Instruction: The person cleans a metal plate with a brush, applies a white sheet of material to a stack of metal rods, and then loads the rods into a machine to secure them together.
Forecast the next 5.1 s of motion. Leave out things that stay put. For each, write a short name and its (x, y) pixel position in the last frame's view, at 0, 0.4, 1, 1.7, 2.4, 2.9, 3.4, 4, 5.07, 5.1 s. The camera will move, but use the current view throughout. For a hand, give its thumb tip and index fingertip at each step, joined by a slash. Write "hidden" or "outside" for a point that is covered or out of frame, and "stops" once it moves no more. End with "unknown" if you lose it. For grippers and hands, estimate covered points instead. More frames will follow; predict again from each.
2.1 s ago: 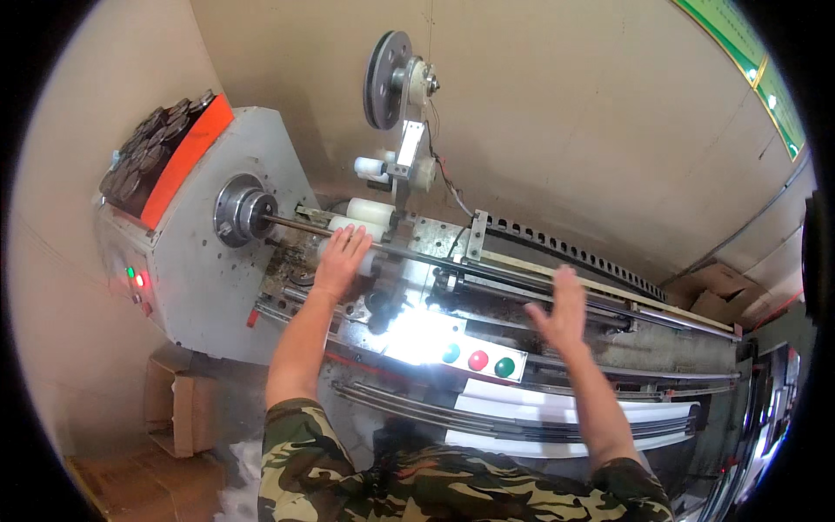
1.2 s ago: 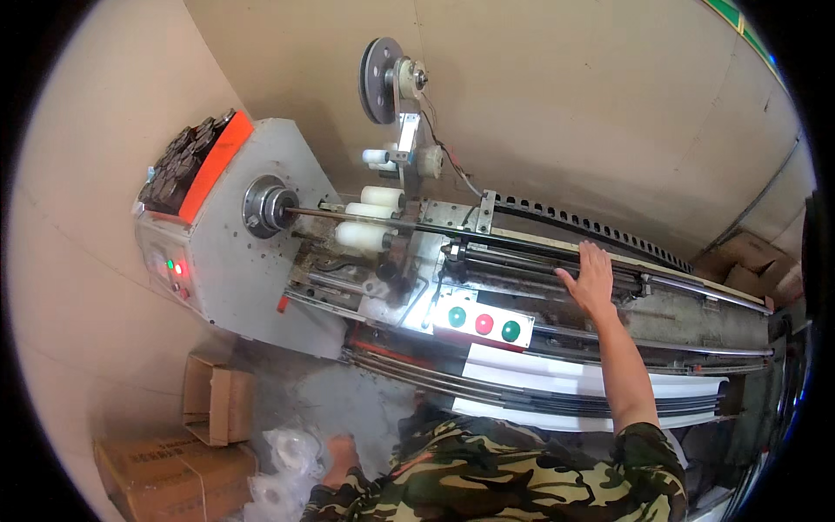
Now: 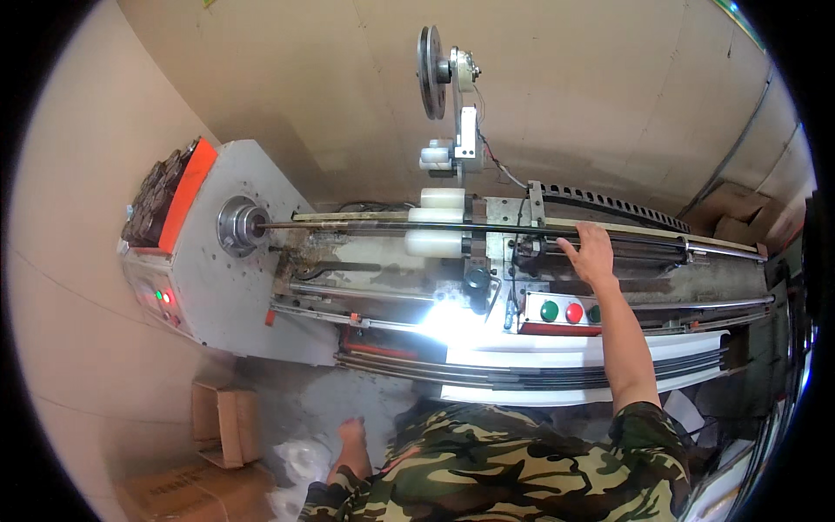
long dark-wrapped metal rod: (470, 227) (446, 226) (462, 227) stops
small metal blade: hidden hidden hidden (504, 322) (520, 298) (374, 333) (350, 344) (347, 348) (406, 379) (410, 378)
left hand: (360, 417)/(357, 420) (353, 407)/(346, 405) (334, 408)/(334, 408) (299, 379)/(300, 382) (293, 362)/(289, 369) (280, 349)/(276, 355) (273, 348)/(269, 354) (280, 354)/(276, 358) (287, 379)/(286, 381) (287, 380)/(287, 382)
right hand: (563, 241)/(579, 225) (562, 241)/(579, 226) (527, 273)/(539, 263) (519, 308)/(527, 303) (520, 303)/(530, 297) (368, 334)/(378, 335) (343, 342)/(352, 352) (342, 346)/(352, 353) (400, 370)/(410, 379) (403, 371)/(412, 380)

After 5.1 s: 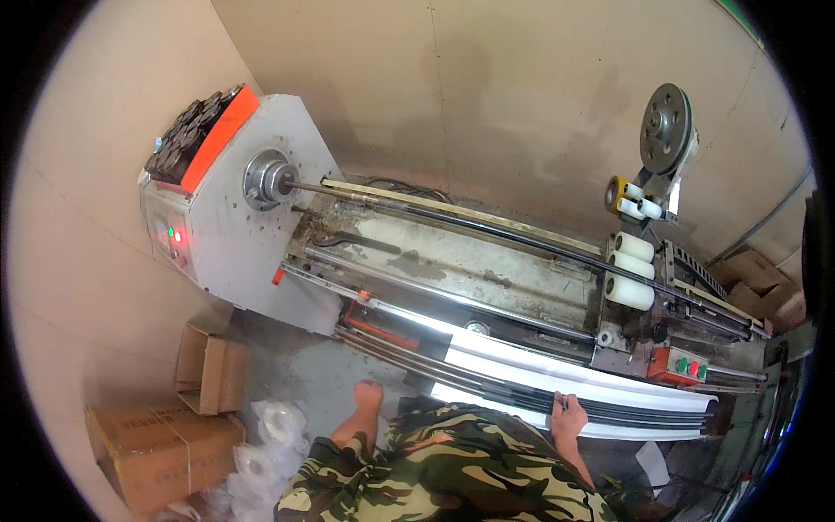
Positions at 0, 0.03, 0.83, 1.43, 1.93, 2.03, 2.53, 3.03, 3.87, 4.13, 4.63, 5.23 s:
long dark-wrapped metal rod: (489, 230) (489, 230) (489, 230) (489, 230) (489, 230) (489, 230) (489, 230) (489, 230) (604, 271) (616, 278) (622, 291) (621, 319)
small metal blade: (562, 402) (566, 402) (613, 408) (645, 413) (665, 413) (669, 413) (695, 385) (678, 343) hidden hidden (666, 312) (631, 302)
left hand: (379, 383)/(374, 383) (381, 384)/(375, 384) (422, 409)/(416, 410) (458, 426)/(449, 427) (481, 442)/(473, 444) (486, 443)/(479, 446) (508, 457)/(501, 459) (517, 401)/(490, 402) (629, 262)/(606, 220) (634, 273)/(612, 227) (632, 290)/(620, 242) (628, 324)/(617, 316)
right hand: (559, 393)/(564, 402) (561, 394)/(565, 403) (607, 404)/(611, 409) (641, 409)/(644, 412) (662, 409)/(664, 415) (665, 409)/(668, 415) (692, 388)/(689, 383) (683, 367)/(677, 362) (624, 343)/(620, 337) (631, 340)/(627, 336) (674, 317)/(667, 313) (635, 305)/(635, 314)

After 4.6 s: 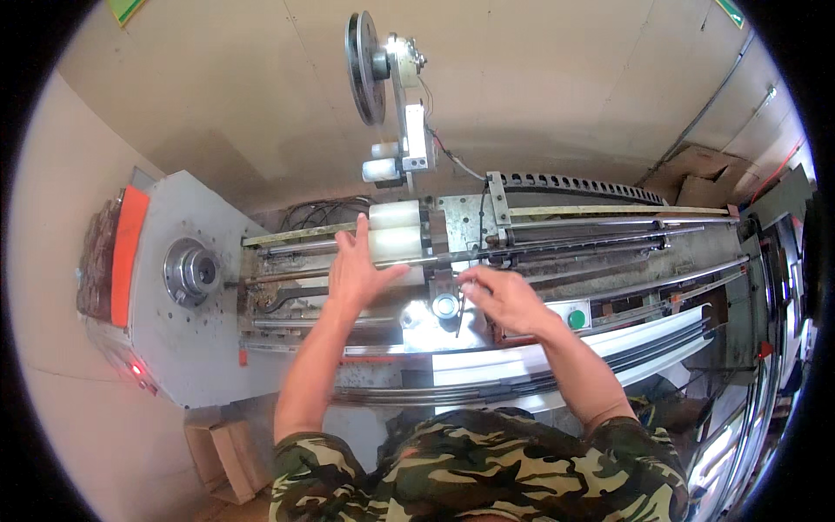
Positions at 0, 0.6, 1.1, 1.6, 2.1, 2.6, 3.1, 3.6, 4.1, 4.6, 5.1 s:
long dark-wrapped metal rod: (463, 256) (463, 295) (460, 297) (462, 295) (466, 294) (465, 293) (473, 290) (482, 316) (482, 316) (482, 325) (491, 324)
small metal blade: (459, 284) (420, 280) (432, 283) (471, 310) hidden hidden hidden hidden hidden hidden hidden
left hand: (405, 271)/(363, 222) (410, 317)/(396, 311) (410, 315)/(396, 312) (410, 313)/(397, 310) (411, 314)/(398, 313) (416, 311)/(403, 309) (406, 312)/(401, 313) (415, 351)/(409, 332) (414, 353)/(417, 335) (418, 368)/(411, 363) (416, 371)/(404, 358)
right hand: (468, 289)/(466, 284) (417, 288)/(434, 295) (429, 288)/(445, 297) (460, 311)/(462, 319) (436, 345)/(425, 335) (412, 347)/(408, 339) (445, 354)/(448, 344) (428, 356)/(432, 348) (439, 371)/(446, 345) (445, 348)/(443, 365) (422, 381)/(416, 383)

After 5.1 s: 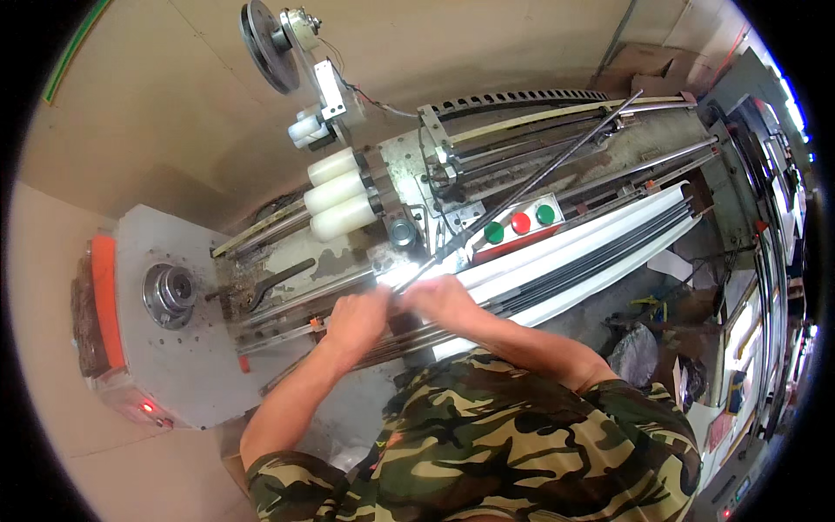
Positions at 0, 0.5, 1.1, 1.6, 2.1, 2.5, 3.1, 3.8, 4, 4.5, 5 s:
long dark-wrapped metal rod: (457, 243) (451, 219) (510, 298) (519, 288) (495, 295) (495, 295) (495, 295) hidden hidden hidden hidden
long dark-wrapped metal rod: hidden hidden hidden hidden (513, 303) (506, 309) (503, 301) (464, 230) (427, 204) (409, 184) (411, 184)
left hand: (395, 310)/(380, 301) (378, 285)/(360, 283) (366, 372)/(356, 360) (390, 345)/(381, 333) (372, 345)/(355, 334) (336, 357)/(319, 349) (326, 359)/(301, 345) (346, 199)/(338, 200) (337, 195)/(331, 196) (330, 205)/(339, 215) (339, 209)/(329, 192)
right hand: (395, 312)/(392, 318) (407, 302)/(399, 284) (544, 262)/(538, 280) (546, 253)/(550, 265) (517, 301)/(520, 291) (521, 299)/(525, 290) (536, 298)/(538, 280) (474, 221)/(491, 213) (448, 189)/(465, 185) (433, 175)/(448, 177) (433, 175)/(442, 173)

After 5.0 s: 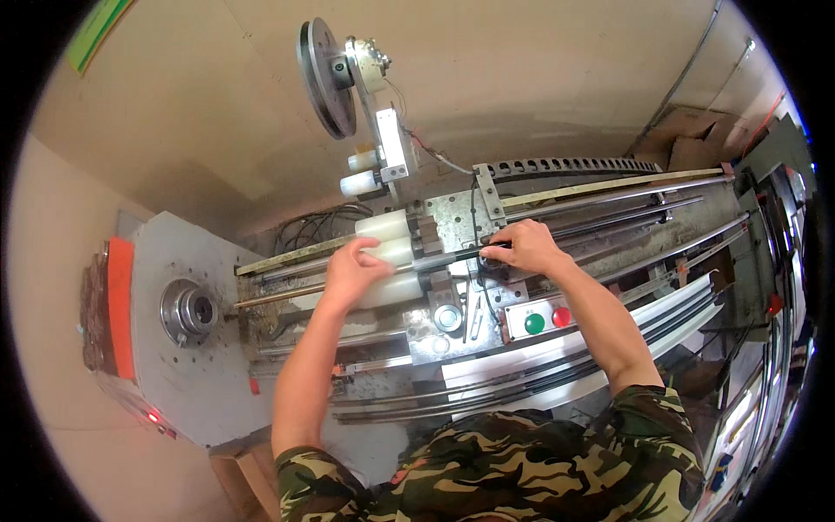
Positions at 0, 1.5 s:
long dark-wrapped metal rod: (459, 256) (439, 244)
left hand: (381, 269)/(373, 247) (400, 263)/(395, 255)
right hand: (485, 254)/(492, 248) (433, 252)/(446, 250)

